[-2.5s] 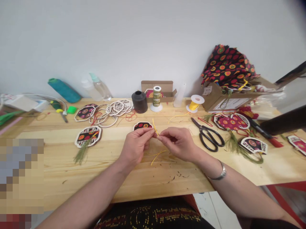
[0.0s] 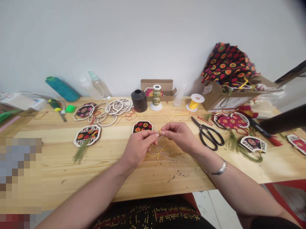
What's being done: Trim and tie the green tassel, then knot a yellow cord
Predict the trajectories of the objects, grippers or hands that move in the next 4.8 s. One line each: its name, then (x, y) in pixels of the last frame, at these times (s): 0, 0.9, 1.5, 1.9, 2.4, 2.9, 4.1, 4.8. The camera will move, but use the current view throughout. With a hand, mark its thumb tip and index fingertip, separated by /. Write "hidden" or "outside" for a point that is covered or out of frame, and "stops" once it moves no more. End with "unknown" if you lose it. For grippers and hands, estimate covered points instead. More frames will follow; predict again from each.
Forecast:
left hand: (159, 134)/(159, 137) (156, 132)/(157, 132) (154, 131)/(154, 130) (162, 139)/(162, 141) (162, 139)/(161, 134) (161, 138)/(159, 128) (163, 138)/(163, 142) (160, 135)/(161, 137)
right hand: (159, 132)/(161, 134) (164, 127)/(164, 130) (167, 124)/(165, 126) (166, 124)/(167, 129) (163, 128)/(166, 131) (159, 133)/(162, 136) (160, 134)/(163, 137) (160, 130)/(161, 136)

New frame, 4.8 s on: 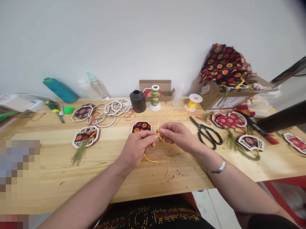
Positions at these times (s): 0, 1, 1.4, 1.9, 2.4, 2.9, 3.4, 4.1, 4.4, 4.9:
left hand: (158, 135)/(160, 137) (158, 133)/(158, 136) (158, 134)/(158, 136) (153, 129)/(154, 132) (156, 131)/(156, 132) (160, 137)/(161, 137) (162, 136)/(162, 136) (159, 136)/(161, 137) stops
right hand: (158, 130)/(160, 136) (157, 135)/(165, 140) (157, 135)/(164, 140) (158, 142)/(159, 144) (163, 136)/(161, 140) (157, 133)/(160, 134) (159, 131)/(163, 134) (156, 135)/(162, 136) (157, 134)/(162, 136) (163, 128)/(165, 131)

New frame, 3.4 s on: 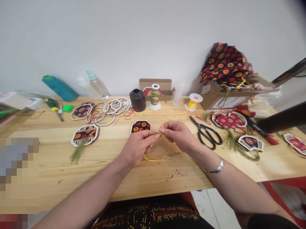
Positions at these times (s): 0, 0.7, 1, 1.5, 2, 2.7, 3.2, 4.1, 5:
left hand: (161, 135)/(162, 136) (159, 135)/(160, 136) (159, 135)/(161, 137) (159, 136)/(160, 138) (162, 142)/(164, 144) (160, 137)/(162, 133) (160, 137)/(161, 138) (156, 131)/(156, 132) (155, 130)/(155, 131)
right hand: (158, 130)/(162, 133) (156, 134)/(161, 135) (156, 133)/(161, 135) (163, 128)/(164, 131) (163, 125)/(167, 128) (157, 131)/(163, 134) (157, 134)/(163, 135) (159, 130)/(164, 138) (161, 128)/(161, 134)

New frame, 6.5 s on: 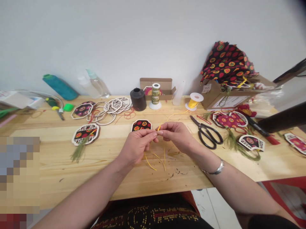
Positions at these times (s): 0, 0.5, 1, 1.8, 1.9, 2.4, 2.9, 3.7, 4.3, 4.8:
left hand: (158, 133)/(159, 134) (159, 133)/(160, 133) (163, 138)/(161, 139) (160, 136)/(159, 129) (161, 138)/(161, 128) (158, 136)/(160, 136) (160, 137)/(162, 137) (154, 129)/(154, 132) (155, 129)/(154, 135) (158, 133)/(158, 137)
right hand: (157, 133)/(159, 133) (158, 130)/(162, 133) (161, 128)/(163, 133) (158, 132)/(162, 135) (158, 133)/(162, 135) (158, 133)/(162, 136) (158, 134)/(162, 136) (156, 140)/(159, 142) (158, 145)/(158, 152) (159, 126)/(161, 133)

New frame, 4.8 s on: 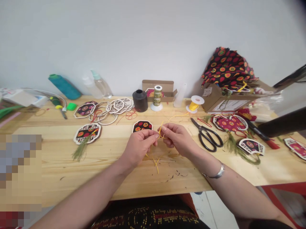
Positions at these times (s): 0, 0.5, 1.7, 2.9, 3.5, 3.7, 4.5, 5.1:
yellow cord: (160, 132) (163, 135) (159, 133) (164, 134) (165, 129) (163, 129) (161, 131) (161, 133)
left hand: (159, 134)/(159, 138) (162, 137)/(163, 139) (159, 134)/(159, 137) (163, 141)/(163, 140) (161, 138)/(161, 140) (161, 136)/(160, 129) (166, 144)/(163, 130) (162, 137)/(162, 138)
right hand: (160, 127)/(162, 134) (162, 128)/(166, 134) (157, 134)/(156, 134) (165, 125)/(167, 131) (163, 125)/(167, 131) (160, 130)/(165, 135) (158, 133)/(162, 137) (158, 133)/(162, 136)

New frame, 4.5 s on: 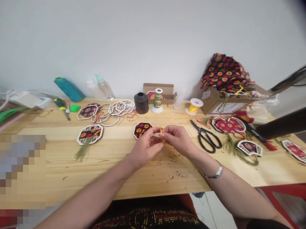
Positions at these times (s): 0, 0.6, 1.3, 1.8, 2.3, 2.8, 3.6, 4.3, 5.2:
left hand: (166, 144)/(164, 131) (162, 138)/(163, 138) (160, 135)/(160, 137) (157, 131)/(157, 136) (158, 132)/(157, 135) (160, 136)/(162, 136) (160, 135)/(161, 139) (161, 137)/(162, 140) (165, 144)/(165, 146)
right hand: (159, 134)/(162, 137) (158, 134)/(162, 137) (161, 128)/(161, 138) (157, 144)/(162, 147) (164, 133)/(163, 137) (158, 133)/(161, 135) (159, 132)/(161, 136) (160, 133)/(163, 137) (162, 129)/(166, 133)

